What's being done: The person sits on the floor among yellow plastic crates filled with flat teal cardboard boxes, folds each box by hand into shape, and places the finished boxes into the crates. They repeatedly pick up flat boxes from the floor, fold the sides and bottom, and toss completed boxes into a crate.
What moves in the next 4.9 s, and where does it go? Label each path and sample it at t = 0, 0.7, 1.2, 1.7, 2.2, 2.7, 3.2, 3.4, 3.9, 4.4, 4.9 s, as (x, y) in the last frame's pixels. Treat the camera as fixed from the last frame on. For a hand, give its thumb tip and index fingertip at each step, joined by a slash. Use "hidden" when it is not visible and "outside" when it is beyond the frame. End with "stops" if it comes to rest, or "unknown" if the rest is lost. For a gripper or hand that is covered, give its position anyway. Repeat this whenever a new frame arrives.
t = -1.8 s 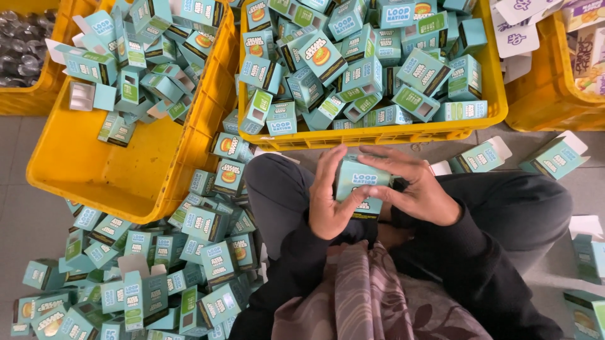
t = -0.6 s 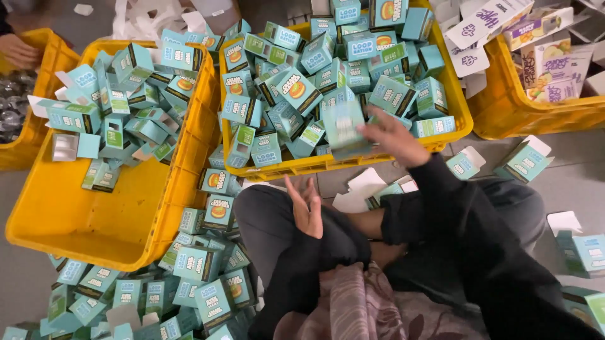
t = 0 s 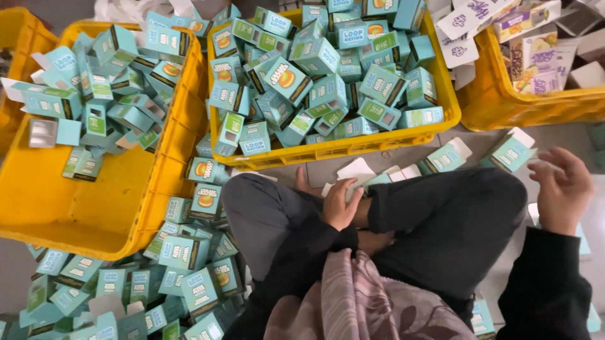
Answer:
teal cardboard box: (562, 296) (562, 296) (549, 272) (480, 201) stops
teal cardboard box: (482, 316) (482, 316) (482, 316) (469, 295) (501, 215) hidden hidden hidden hidden hidden (450, 203)
teal cardboard box: hidden hidden outside outside outside outside (521, 208) (519, 194) (477, 162) (397, 141) (397, 141)
left hand: (361, 191)/(356, 180) (370, 183)/(357, 194) (342, 191)/(343, 197) (341, 190)/(342, 199) (345, 188)/(346, 199) (344, 191)/(346, 198) (345, 190)/(347, 196) (343, 188)/(347, 196) (345, 190)/(347, 200) (346, 196)/(346, 194) (334, 190)/(332, 191)
right hand: (541, 168)/(553, 150) (467, 207)/(509, 179) (528, 283)/(560, 284) (457, 313)/(470, 260) (467, 233)/(527, 198) outside (486, 246)/(509, 237) (480, 204)/(537, 204) (498, 207)/(541, 207) outside (568, 222)/outside

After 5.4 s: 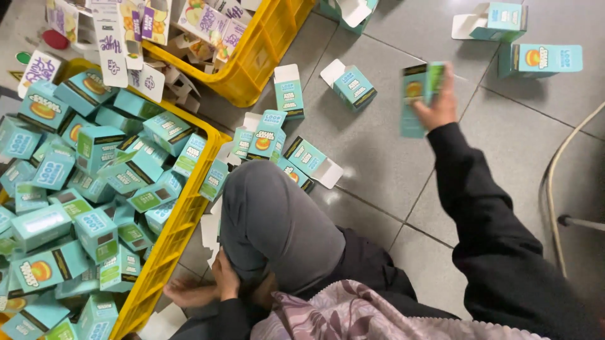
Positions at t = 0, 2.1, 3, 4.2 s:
teal cardboard box: (539, 59) hidden outside outside
white cardboard insert: hidden (135, 270) (228, 217) (191, 239)
left hand: (221, 251)/(230, 247) (182, 260)/(144, 258) (116, 326)/outside (112, 338)/outside

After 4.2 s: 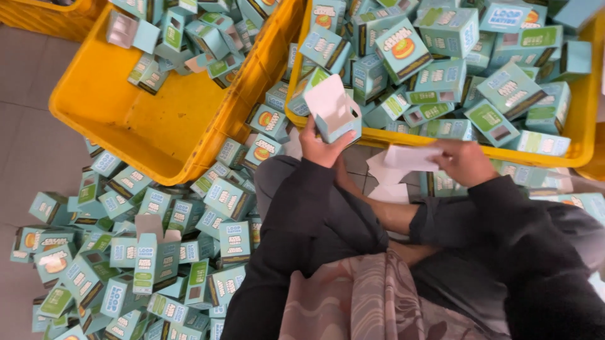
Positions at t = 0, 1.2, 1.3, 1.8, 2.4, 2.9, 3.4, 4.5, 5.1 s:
teal cardboard box: (336, 115) (351, 128) (341, 121) (344, 133) (336, 133) (340, 137) (355, 150) (383, 165) (376, 165)
white cardboard insert: (413, 158) (421, 135) (440, 125) (360, 139) hidden hidden hidden hidden hidden
left hand: (356, 138)/(332, 115) (368, 149)/(348, 129) (356, 133)/(331, 114) (357, 134)/(337, 122) (339, 136)/(337, 127) (342, 139)/(335, 128) (369, 165)/(322, 134) (411, 196)/(354, 137) (391, 184)/(336, 133)
right hand: (430, 157)/(432, 147) (433, 140)/(426, 135) (454, 132)/(444, 123) (365, 144)/(363, 134) (339, 143)/(344, 146) (343, 143)/(341, 148) (395, 156)/(403, 128) (398, 170)/(435, 134) (380, 163)/(382, 138)

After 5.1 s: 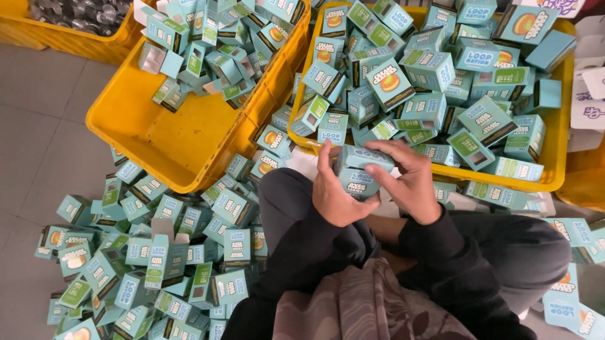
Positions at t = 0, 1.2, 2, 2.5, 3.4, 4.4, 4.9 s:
teal cardboard box: (363, 171) (359, 171) (369, 180) (370, 184) (452, 146) (462, 111) (462, 111)
teal cardboard box: (425, 189) (425, 189) (425, 189) (425, 189) (425, 189) (437, 192) (411, 194)
left hand: (378, 191)/(328, 141) (377, 190)/(310, 135) (382, 202)/(329, 141) (382, 207)/(330, 139) (318, 174)/(300, 151) (318, 169)/(309, 158) (361, 191)/(354, 173)
right hand: (366, 170)/(368, 147) (388, 161)/(372, 139) (368, 190)/(359, 163) (372, 192)/(354, 174) (468, 145)/(472, 120) (440, 179)/(460, 181) (430, 191)/(428, 182)

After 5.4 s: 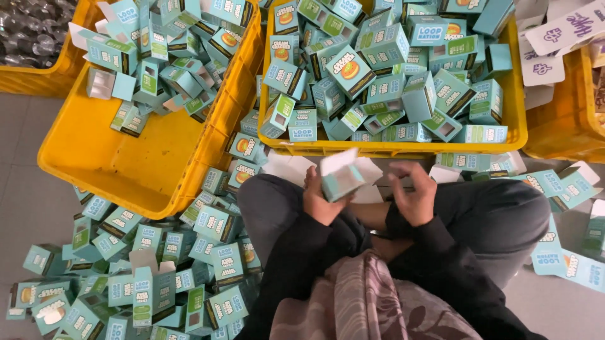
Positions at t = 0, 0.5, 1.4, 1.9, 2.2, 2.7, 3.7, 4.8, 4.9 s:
teal cardboard box: (341, 178) (268, 162) (269, 159) (273, 159) (274, 159) (276, 158) (359, 166) (373, 176) (375, 177)
white cardboard insert: (367, 195) (360, 200) (352, 207) (349, 208) (356, 198) (375, 187) (413, 162) (455, 162) (454, 175)
left hand: (353, 197)/(332, 180) (300, 161)/(267, 153) (299, 162)/(266, 152) (300, 163)/(268, 153) (301, 162)/(269, 153) (304, 163)/(269, 152) (359, 172)/(355, 149) (377, 190)/(361, 157) (378, 193)/(370, 160)
right hand: (383, 178)/(385, 166) (344, 181)/(372, 161) (349, 215)/(350, 209) (354, 217)/(347, 206) (360, 209)/(357, 191) (381, 195)/(382, 176) (414, 174)/(407, 154) (480, 173)/(475, 134) (484, 181)/(468, 143)

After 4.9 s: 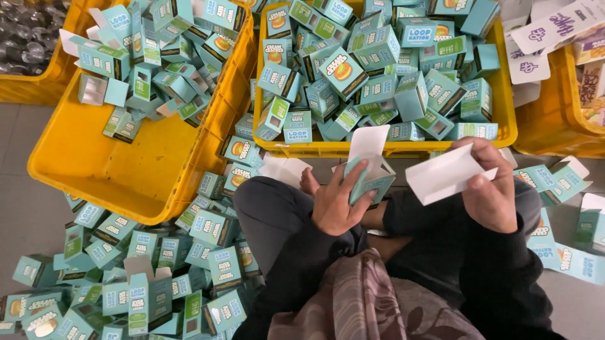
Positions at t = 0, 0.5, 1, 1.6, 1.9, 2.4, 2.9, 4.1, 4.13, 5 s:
teal cardboard box: (371, 178) (379, 214) (368, 202) (363, 197) (368, 199) (371, 196) (368, 197) (364, 181) (364, 182) (372, 187)
white cardboard insert: (447, 175) (407, 210) (418, 192) (402, 195) (400, 189) (383, 195) hidden hidden hidden hidden
left hand: (374, 194)/(365, 162) (386, 224)/(386, 182) (374, 214)/(343, 189) (369, 220)/(357, 198) (375, 216)/(361, 198) (373, 200)/(367, 192) (374, 205)/(374, 199) (371, 180)/(341, 201) (371, 181)/(340, 201) (381, 207)/(352, 176)
right hand: (476, 181)/(460, 145) (425, 211)/(400, 185) (455, 183)/(417, 166) (402, 214)/(399, 183) (403, 209)/(403, 174) (390, 206)/(382, 180) (382, 204)/(371, 198) (368, 180)/(364, 190) (368, 180)/(366, 191) (383, 196)/(382, 169)

